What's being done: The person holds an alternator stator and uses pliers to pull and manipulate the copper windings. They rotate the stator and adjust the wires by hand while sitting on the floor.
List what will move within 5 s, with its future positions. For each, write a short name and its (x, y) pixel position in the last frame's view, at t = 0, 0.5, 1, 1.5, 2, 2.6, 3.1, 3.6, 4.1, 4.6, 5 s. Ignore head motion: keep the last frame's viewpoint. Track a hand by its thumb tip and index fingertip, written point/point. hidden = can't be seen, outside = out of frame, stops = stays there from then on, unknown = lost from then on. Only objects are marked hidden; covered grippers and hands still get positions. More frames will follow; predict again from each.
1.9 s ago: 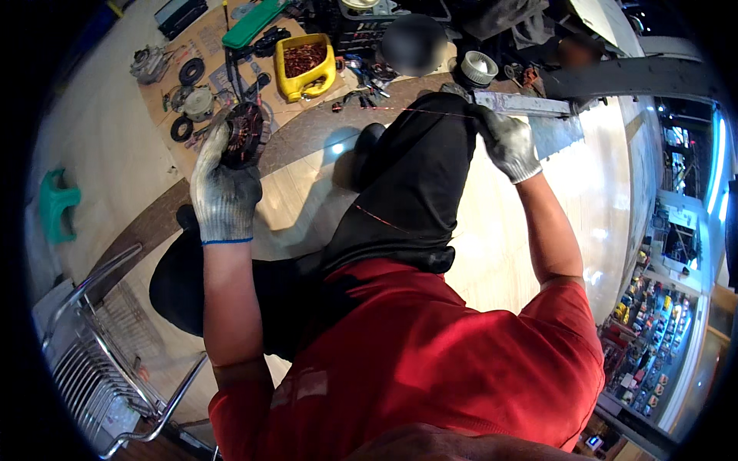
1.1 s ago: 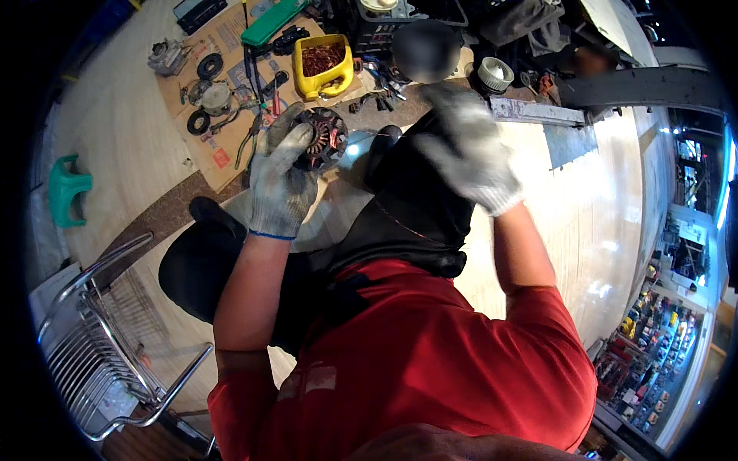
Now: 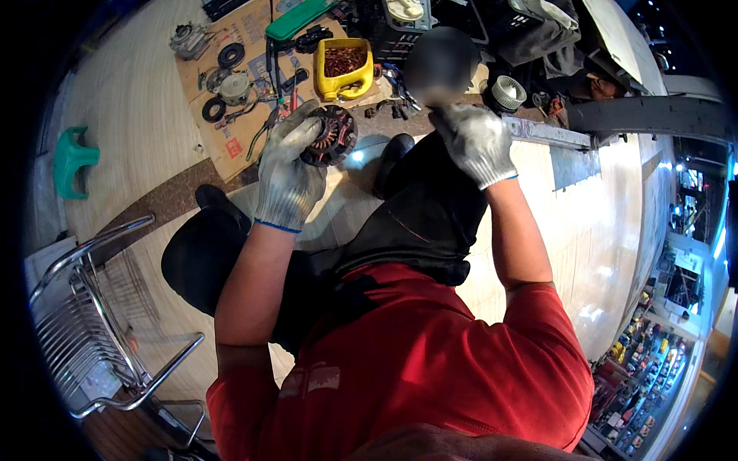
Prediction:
round copper-wound stator: (330, 135) (314, 130) (290, 116) (289, 113) (300, 118) (295, 127) (286, 118) (315, 127) (332, 130) (328, 129) (316, 124)
long copper wire strand: (398, 111) (396, 223) (420, 240) (462, 138) (449, 165) (455, 138) (458, 131) (435, 135) (413, 227) (414, 234) (406, 226)
left hand: (309, 125)/(318, 104) (304, 112)/(298, 105) (286, 101)/(279, 96) (270, 102)/(273, 91) (289, 118)/(282, 100) (277, 107)/(287, 98) (270, 100)/(285, 85) (290, 112)/(303, 100) (313, 118)/(316, 100) (320, 114)/(315, 102) (300, 115)/(299, 100)
right hand: (436, 119)/(437, 106) (461, 159)/(465, 139) (455, 221)/(452, 200) (540, 175)/(537, 161) (517, 134)/(522, 107) (484, 149)/(480, 137) (574, 179)/(576, 172) (538, 184)/(543, 163) (371, 137)/(369, 118) (396, 155)/(386, 141) (412, 155)/(408, 148)

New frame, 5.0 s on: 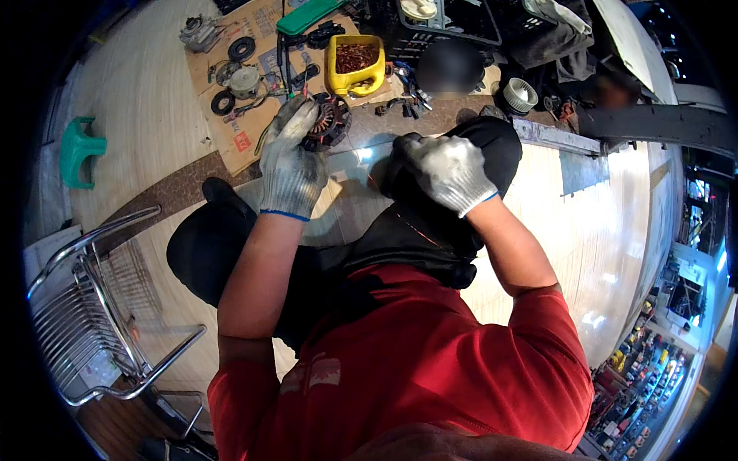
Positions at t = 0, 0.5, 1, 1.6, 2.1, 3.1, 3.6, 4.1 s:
round copper-wound stator: (325, 121) (354, 139) (337, 127) (301, 117) (315, 119) (320, 125) (304, 117) (338, 124)
long copper wire strand: (413, 227) (422, 236) (451, 186) (475, 143) (457, 148) (455, 135) (461, 135) (433, 235)
left hand: (309, 112)/(308, 97) (338, 127)/(348, 103) (332, 112)/(325, 99) (283, 101)/(294, 93) (295, 105)/(302, 92) (296, 110)/(311, 103) (289, 98)/(301, 86) (317, 112)/(332, 97)
right hand: (421, 155)/(417, 148) (463, 102)/(451, 81) (470, 136)/(461, 104) (544, 173)/(542, 161) (597, 206)/(598, 204) (484, 150)/(481, 137) (589, 192)/(592, 191) (544, 191)/(544, 183)

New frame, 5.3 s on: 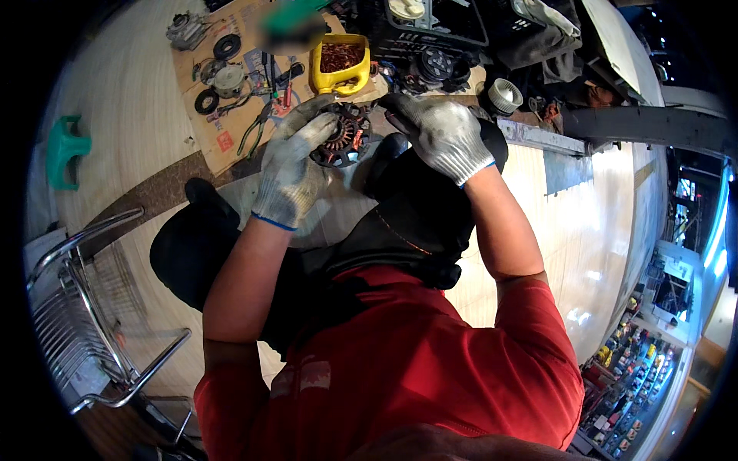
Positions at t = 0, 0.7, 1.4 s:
round copper-wound stator: (341, 134) (244, 120) (238, 115)
long copper wire strand: (401, 235) (451, 130) (417, 174)
left hand: (328, 120)/(333, 100) (226, 105)/(248, 93) (226, 101)/(243, 86)
right hand: (407, 121)/(391, 99) (553, 172)/(555, 169) (581, 250)/(588, 257)

